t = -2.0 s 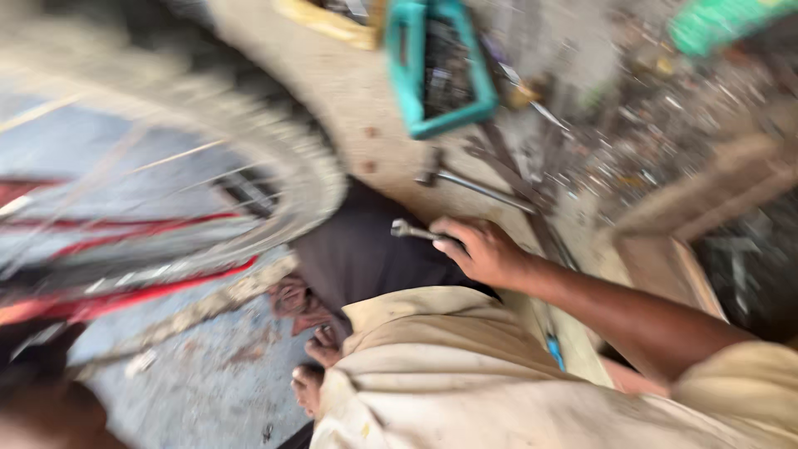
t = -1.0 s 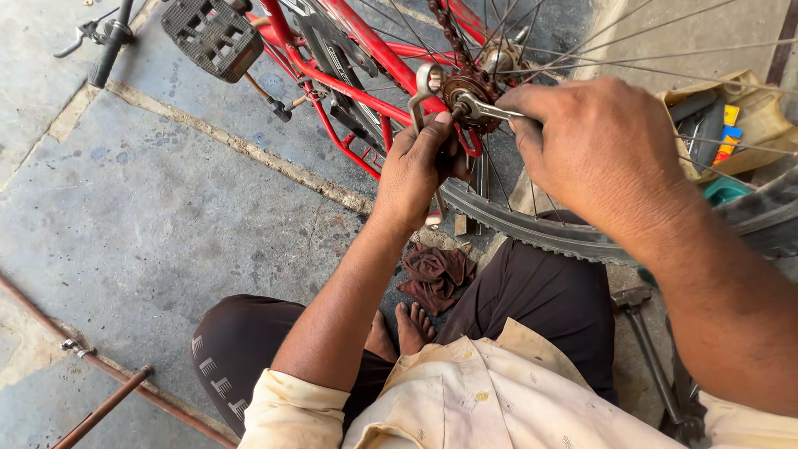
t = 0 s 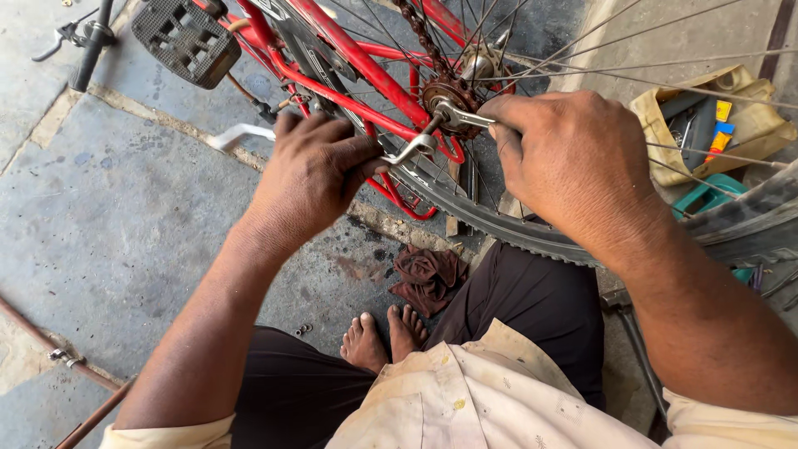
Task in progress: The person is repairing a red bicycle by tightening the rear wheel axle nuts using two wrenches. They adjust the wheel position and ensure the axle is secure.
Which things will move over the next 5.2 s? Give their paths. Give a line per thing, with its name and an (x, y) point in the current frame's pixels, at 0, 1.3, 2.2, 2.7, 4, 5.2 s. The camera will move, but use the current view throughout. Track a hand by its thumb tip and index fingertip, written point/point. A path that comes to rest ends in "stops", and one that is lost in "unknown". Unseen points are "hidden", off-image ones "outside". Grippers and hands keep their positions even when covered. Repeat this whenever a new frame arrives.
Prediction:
small open-end wrench: (474, 120) (469, 122) (467, 119) (470, 121) (451, 107) (461, 131)
long offset ring wrench: (324, 147) (366, 92) (349, 96) (332, 46) (337, 96) (374, 138)
left hand: (383, 168)/(374, 152) (395, 115)/(361, 82) (392, 112)/(369, 84) (345, 44)/outside (333, 104)/(313, 93) (383, 141)/(378, 139)
right hand: (494, 136)/(493, 116) (485, 144)/(507, 143) (483, 143)/(504, 144) (482, 143)/(505, 144) (460, 131)/(480, 128) (463, 139)/(472, 146)

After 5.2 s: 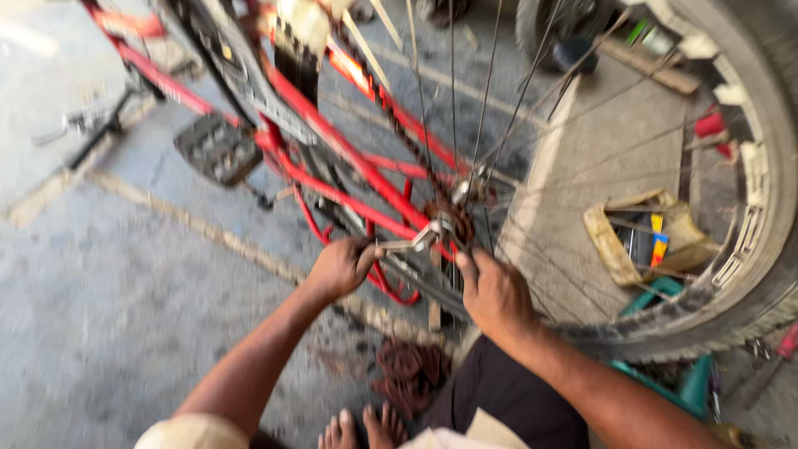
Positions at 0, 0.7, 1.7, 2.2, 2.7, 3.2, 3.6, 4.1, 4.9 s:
small open-end wrench: (459, 247) (470, 254) (476, 252) (559, 394) outside hidden hidden hidden hidden
long offset ring wrench: (378, 248) (365, 243) (359, 231) (373, 309) (383, 369) (391, 369) stops
steel hammer: outside outside outside outside outside (645, 436) outside (505, 390) (449, 321)
left hand: (384, 249)/(377, 245) (370, 255)/(348, 242) (362, 241)/(324, 224) (366, 331)/(336, 327) (401, 351)/(394, 346) (439, 244)/(431, 237) (431, 240)/(424, 247) (431, 248)/(428, 247) (428, 254)/(423, 243)
right hand: (462, 255)/(469, 260) (479, 267)/(492, 278) (484, 266)/(502, 279) (570, 404)/(573, 404) outside (600, 415)/(617, 406) (714, 416)/(701, 429) (513, 316)/(517, 290) (466, 278)/(472, 250)

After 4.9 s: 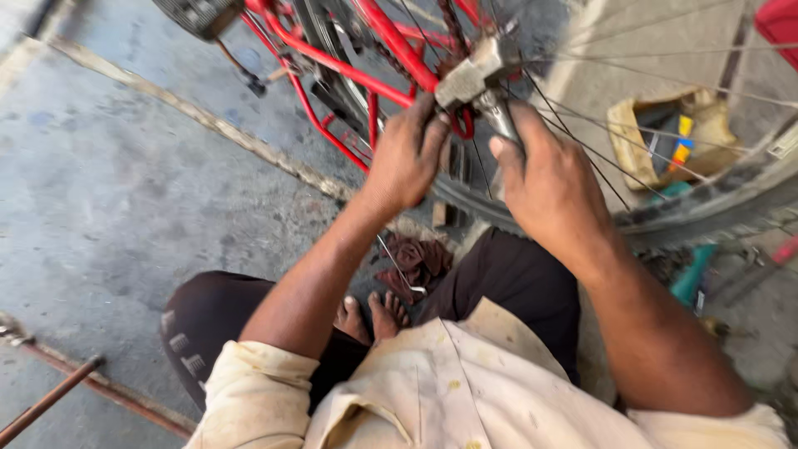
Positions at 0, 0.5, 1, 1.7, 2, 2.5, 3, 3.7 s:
steel hammer: (496, 110) (512, 105) (546, 107) (509, 109) (507, 106) (604, 293) (598, 375) (605, 372)
right hand: (490, 136)/(501, 103) (501, 137)/(516, 98) (525, 141)/(543, 110) (502, 140)/(516, 102) (509, 124)/(522, 93) (585, 311)/(591, 309) (582, 356)/(589, 360) (578, 359)/(577, 351)

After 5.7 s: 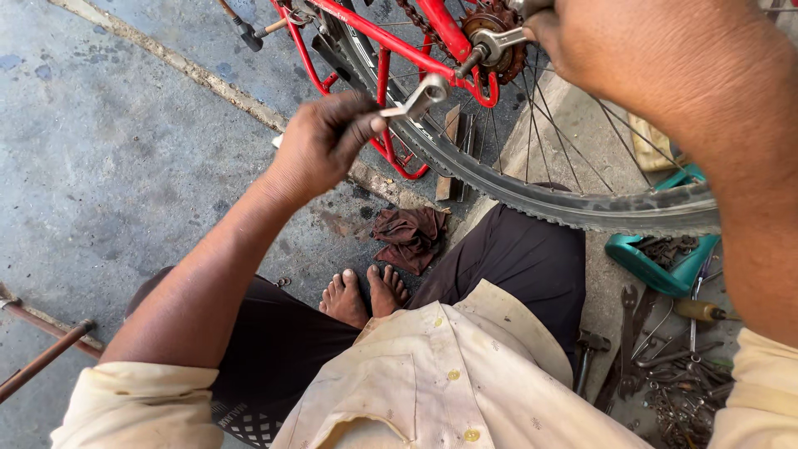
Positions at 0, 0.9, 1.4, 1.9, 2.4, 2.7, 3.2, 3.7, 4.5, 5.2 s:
small open-end wrench: (514, 37) (528, 31) (522, 35) (524, 38) (531, 41) (528, 52) (529, 50) (530, 51) (523, 55) (525, 57)
long offset ring wrench: (362, 121) (440, 60) (442, 59) (355, 76) outside outside outside (390, 26) (406, 34) (401, 19)
left hand: (393, 126)/(384, 123) (471, 52)/(472, 93) (475, 50)/(476, 86) (412, 99)/(393, 85) (441, 26)/outside (439, 29)/outside (432, 29)/outside (403, 46)/(370, 31) (442, 61)/(390, 55) (440, 61)/(385, 43)
right hand: (555, 17)/(578, 3) (552, 31)/(577, 20) (543, 36)/(570, 14) (549, 50)/(566, 30) (550, 61)/(573, 52) (538, 83)/(574, 71) (531, 72)/(569, 83) (532, 67)/(560, 79) (525, 76)/(551, 77) (524, 72)/(550, 82)

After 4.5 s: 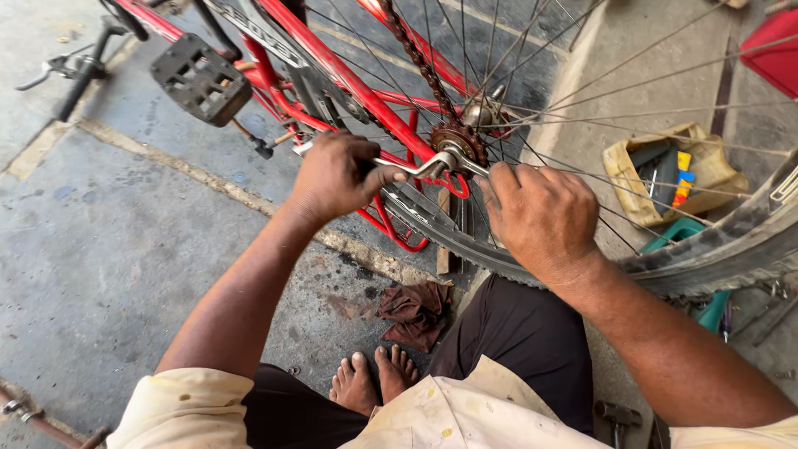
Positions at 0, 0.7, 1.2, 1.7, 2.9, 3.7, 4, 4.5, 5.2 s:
small open-end wrench: (475, 168) (477, 170) (476, 171) (474, 172) (487, 216) hidden hidden outside (458, 146)
long offset ring wrench: (374, 158) (369, 148) (367, 150) (367, 154) (395, 250) (384, 198) (384, 194) (364, 201) (309, 255)
bicycle rear wheel: (481, 117) (481, 117) (481, 117) (481, 117) (481, 117) (481, 117) (473, 140) (465, 174) (399, 198)
left hand: (407, 178)/(365, 172) (405, 177)/(359, 164) (406, 178)/(360, 165) (407, 182)/(362, 172) (408, 230)/(422, 227) (425, 190)/(424, 196) (429, 190)/(424, 196) (388, 204)/(404, 226) (332, 254)/(344, 278)
right hand: (480, 184)/(503, 185) (479, 182)/(502, 190) (477, 180)/(501, 187) (475, 183)/(497, 187) (497, 236)/(506, 228) (780, 308)/(787, 304) (784, 262)/(780, 260) outside (441, 186)/(433, 171)

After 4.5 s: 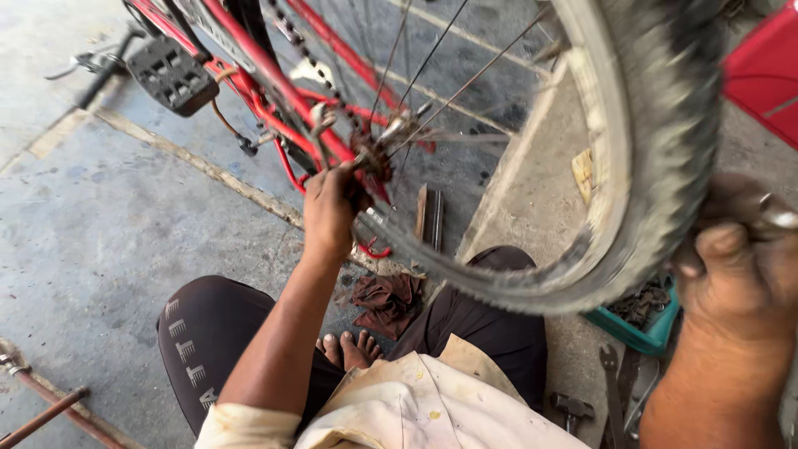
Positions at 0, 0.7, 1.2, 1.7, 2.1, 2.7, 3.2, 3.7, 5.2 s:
small open-end wrench: (776, 215) (407, 116) (394, 125) (397, 121) (391, 127) (397, 124) (399, 112) (397, 109) (742, 119)
long offset ring wrench: (324, 160) (270, 198) (287, 211) (292, 219) (292, 220) (293, 218) (288, 213) (281, 231) hidden
bicycle rear wheel: (401, 131) (360, 166) (359, 169) (361, 166) (359, 163) (359, 166) (360, 167) (360, 165) (344, 230)
left hand: (345, 165)/(359, 185) (291, 200)/(300, 221) (304, 202)/(309, 225) (302, 215)/(301, 203) (304, 214)/(299, 204) (310, 204)/(307, 206) (298, 199)/(311, 221) (271, 206)/(292, 204) (112, 5)/(144, 1)
right hand: (727, 235)/(691, 194) (392, 151)/(387, 140) (381, 159)/(375, 149) (390, 164)/(382, 140) (385, 153)/(380, 143) (383, 152)/(384, 141) (387, 139)/(386, 126) (385, 134)/(386, 129) (746, 45)/outside

